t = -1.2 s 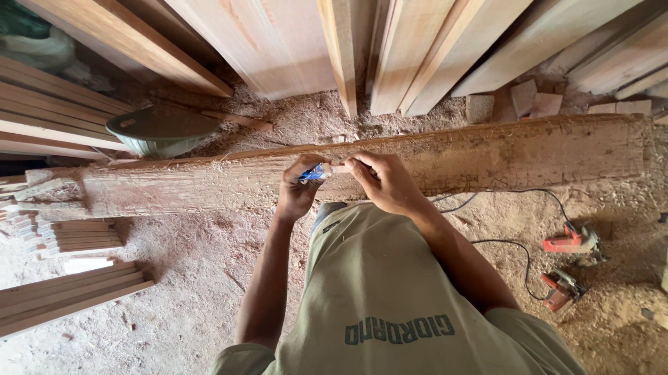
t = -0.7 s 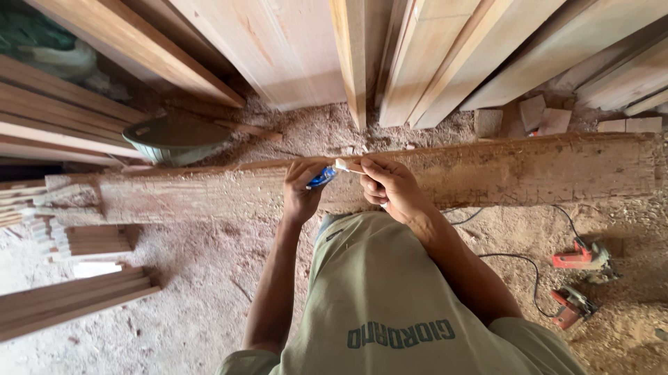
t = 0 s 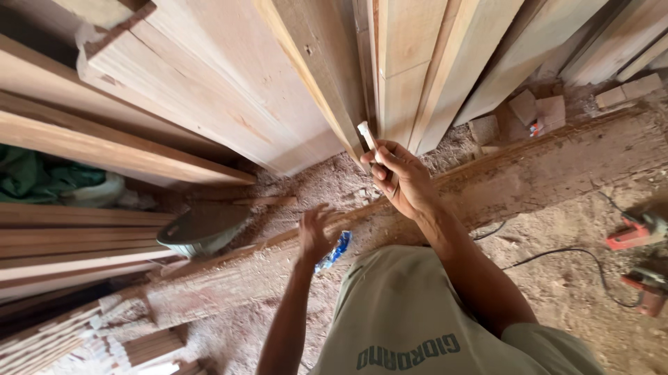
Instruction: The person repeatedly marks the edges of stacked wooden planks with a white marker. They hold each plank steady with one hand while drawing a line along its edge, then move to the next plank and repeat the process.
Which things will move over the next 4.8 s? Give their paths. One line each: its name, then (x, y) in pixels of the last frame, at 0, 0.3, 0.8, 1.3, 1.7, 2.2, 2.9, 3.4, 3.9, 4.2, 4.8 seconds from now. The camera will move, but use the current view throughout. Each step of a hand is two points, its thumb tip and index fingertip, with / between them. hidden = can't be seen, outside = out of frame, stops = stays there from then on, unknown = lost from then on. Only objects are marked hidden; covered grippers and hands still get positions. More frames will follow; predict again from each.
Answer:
small white marker stick: (368, 139) (387, 118) (409, 115) (361, 84) (332, 58) (315, 51) (318, 49) (328, 46) (320, 43) (317, 46) (320, 48)
left hand: (337, 224)/(331, 207) (334, 68)/(322, 76) (323, 53)/(310, 64) (298, 23)/outside outside outside outside outside outside outside outside
right hand: (385, 148)/(375, 145) (404, 134)/(392, 129) (424, 129)/(413, 127) (373, 97)/(363, 92) (332, 75)/(328, 68) (315, 67)/(314, 66) (324, 66)/(319, 65) (340, 61)/(333, 61) (326, 52)/(324, 58) (317, 60)/(315, 59) (329, 57)/(325, 62)

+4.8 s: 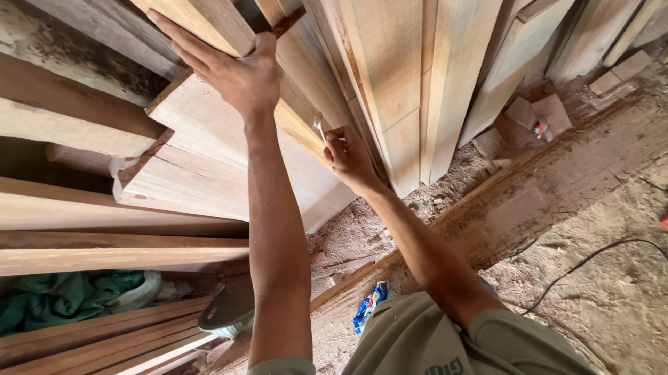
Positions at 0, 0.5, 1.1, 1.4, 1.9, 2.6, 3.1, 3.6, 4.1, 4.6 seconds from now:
left hand: (262, 42)/(158, 24) (260, 29)/(160, 30) (261, 27)/(154, 24) (257, 36)/(154, 25) (256, 43)/(155, 22) (263, 25)/(159, 25) (261, 40)/(156, 22) (255, 40)/(151, 23) (258, 40)/(151, 19) (263, 43)/(153, 17)

